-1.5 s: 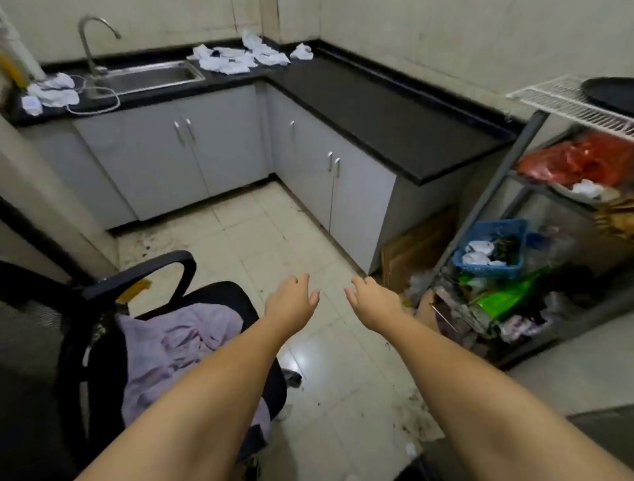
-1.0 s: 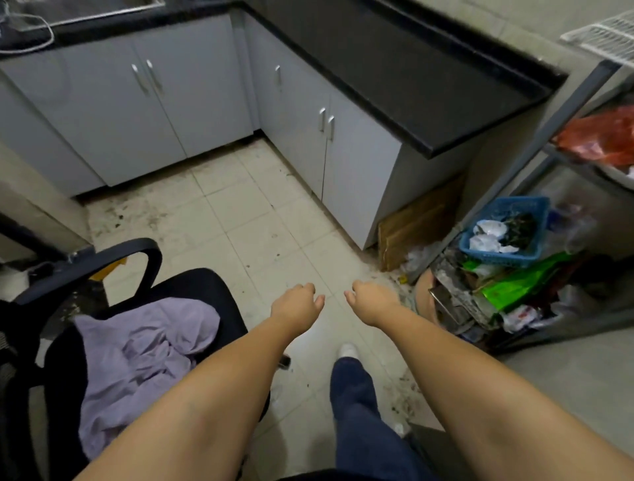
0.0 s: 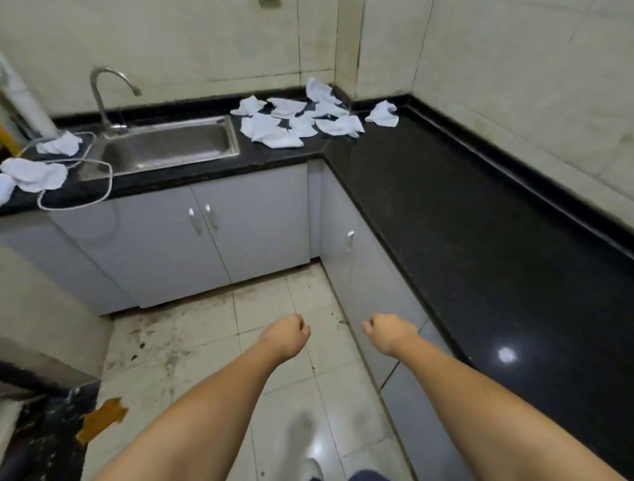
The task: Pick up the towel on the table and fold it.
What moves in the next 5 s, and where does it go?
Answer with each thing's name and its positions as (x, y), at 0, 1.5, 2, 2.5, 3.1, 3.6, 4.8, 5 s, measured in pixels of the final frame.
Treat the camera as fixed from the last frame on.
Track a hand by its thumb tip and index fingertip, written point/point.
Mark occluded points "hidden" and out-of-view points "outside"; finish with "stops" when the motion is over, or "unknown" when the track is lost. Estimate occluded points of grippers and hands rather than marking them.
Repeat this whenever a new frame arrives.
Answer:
white towel: (340, 126) (346, 113) (390, 74) (381, 135) (386, 151) (379, 147) (373, 137) (373, 143)
left hand: (305, 324)/(300, 332) (331, 131)/(332, 134) (379, 67)/(377, 71) (359, 146)/(356, 148) (370, 147)/(369, 144) (363, 155)/(360, 153) (368, 137)/(367, 139) (369, 144)/(368, 145)
right hand: (363, 321)/(375, 330) (360, 124)/(358, 127) (431, 64)/(426, 67) (404, 164)/(402, 166) (420, 162)/(424, 163) (370, 146)/(370, 148) (389, 142)/(389, 146) (390, 147)/(389, 148)

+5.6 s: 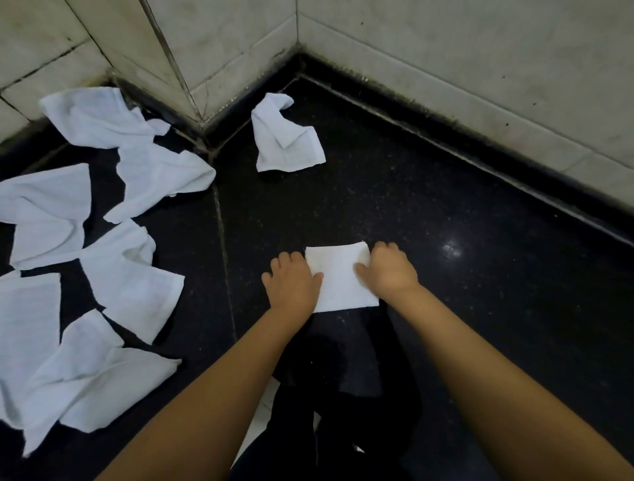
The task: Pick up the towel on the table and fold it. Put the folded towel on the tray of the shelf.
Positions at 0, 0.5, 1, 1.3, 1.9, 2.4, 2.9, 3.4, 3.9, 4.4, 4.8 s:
white towel: (340, 277) (378, 299) outside outside hidden hidden hidden hidden hidden hidden hidden
left hand: (317, 266)/(296, 258) (345, 273)/(331, 251) (527, 479)/outside outside unknown
right hand: (360, 259)/(376, 250) (396, 277)/(393, 276) outside outside unknown

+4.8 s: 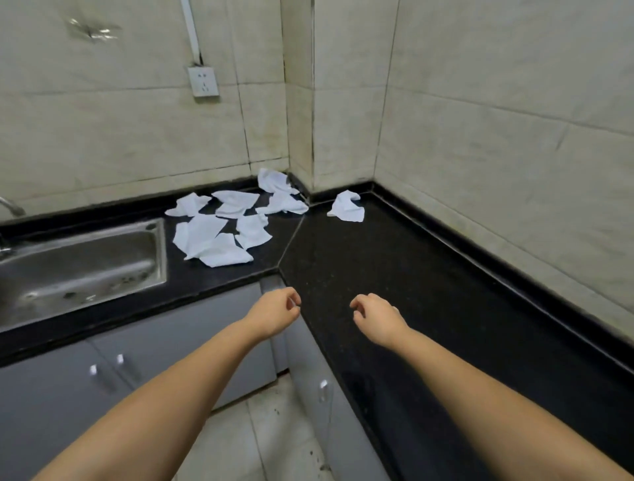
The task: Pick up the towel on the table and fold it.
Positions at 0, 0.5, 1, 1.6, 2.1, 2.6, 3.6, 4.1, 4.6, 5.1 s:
white towel: (346, 207) (346, 207) (345, 206) (343, 198) (355, 196) (335, 271) (338, 278) (335, 205) (329, 264) (335, 269)
left hand: (296, 306)/(297, 304) (318, 233)/(320, 234) (330, 217)/(332, 217) (336, 203)/(332, 204) (328, 181)/(332, 184) (303, 275)/(290, 280) (310, 272)/(303, 268) (322, 193)/(323, 196) (316, 273)/(315, 274) (329, 252)/(330, 252)
right hand: (355, 310)/(350, 305) (352, 239)/(351, 239) (356, 223)/(356, 220) (360, 185)/(355, 184) (396, 182)/(391, 175) (372, 292)/(368, 286) (322, 257)/(323, 257) (352, 195)/(348, 192) (341, 283)/(343, 285) (351, 261)/(357, 265)

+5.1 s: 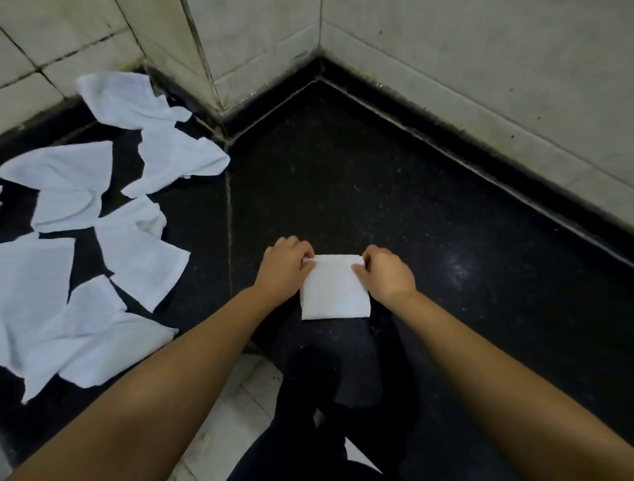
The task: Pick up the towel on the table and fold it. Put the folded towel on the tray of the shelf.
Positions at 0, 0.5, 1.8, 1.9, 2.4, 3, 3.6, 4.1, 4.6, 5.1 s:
left hand: (313, 258)/(312, 253) (314, 271)/(306, 268) unknown

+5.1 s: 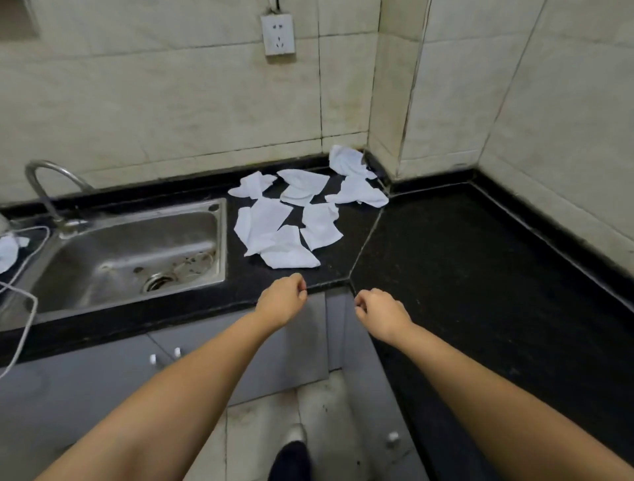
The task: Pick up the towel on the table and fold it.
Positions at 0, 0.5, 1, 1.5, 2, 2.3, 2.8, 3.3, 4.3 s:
white towel: (286, 252) (290, 248) (351, 199) (451, 252) (451, 290) (448, 293) (437, 285) (438, 223) (422, 279)
left hand: (301, 290)/(302, 290) (288, 249)/(288, 244) (346, 179)/(343, 189) (410, 249)/(406, 253) (422, 259)/(413, 261) (419, 267)/(412, 257) (411, 271)/(407, 270) (424, 232)/(425, 233) (411, 267)/(402, 262)
right hand: (357, 305)/(356, 303) (311, 260)/(315, 258) (414, 185)/(412, 188) (510, 290)/(506, 290) (516, 314)/(513, 316) (496, 300)/(505, 291) (429, 254)/(429, 253) (460, 244)/(460, 237) (443, 280)/(457, 284)

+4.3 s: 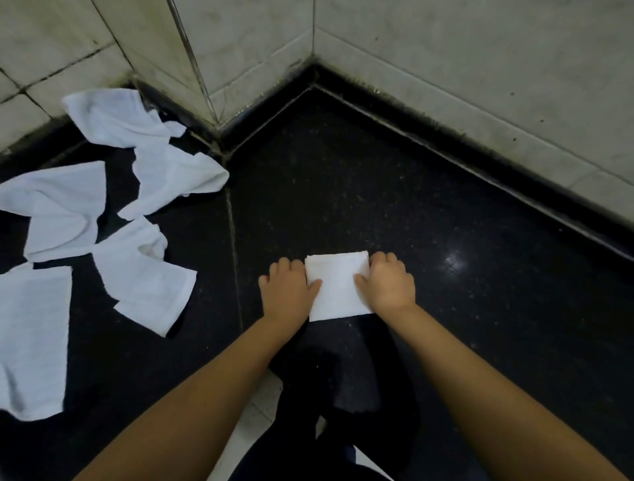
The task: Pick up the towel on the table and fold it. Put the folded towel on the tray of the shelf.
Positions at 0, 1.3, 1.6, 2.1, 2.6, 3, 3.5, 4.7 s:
white towel: (339, 286) outside hidden hidden hidden hidden hidden hidden
left hand: (315, 272)/(300, 266) outside unknown
right hand: (360, 269)/(373, 259) outside unknown

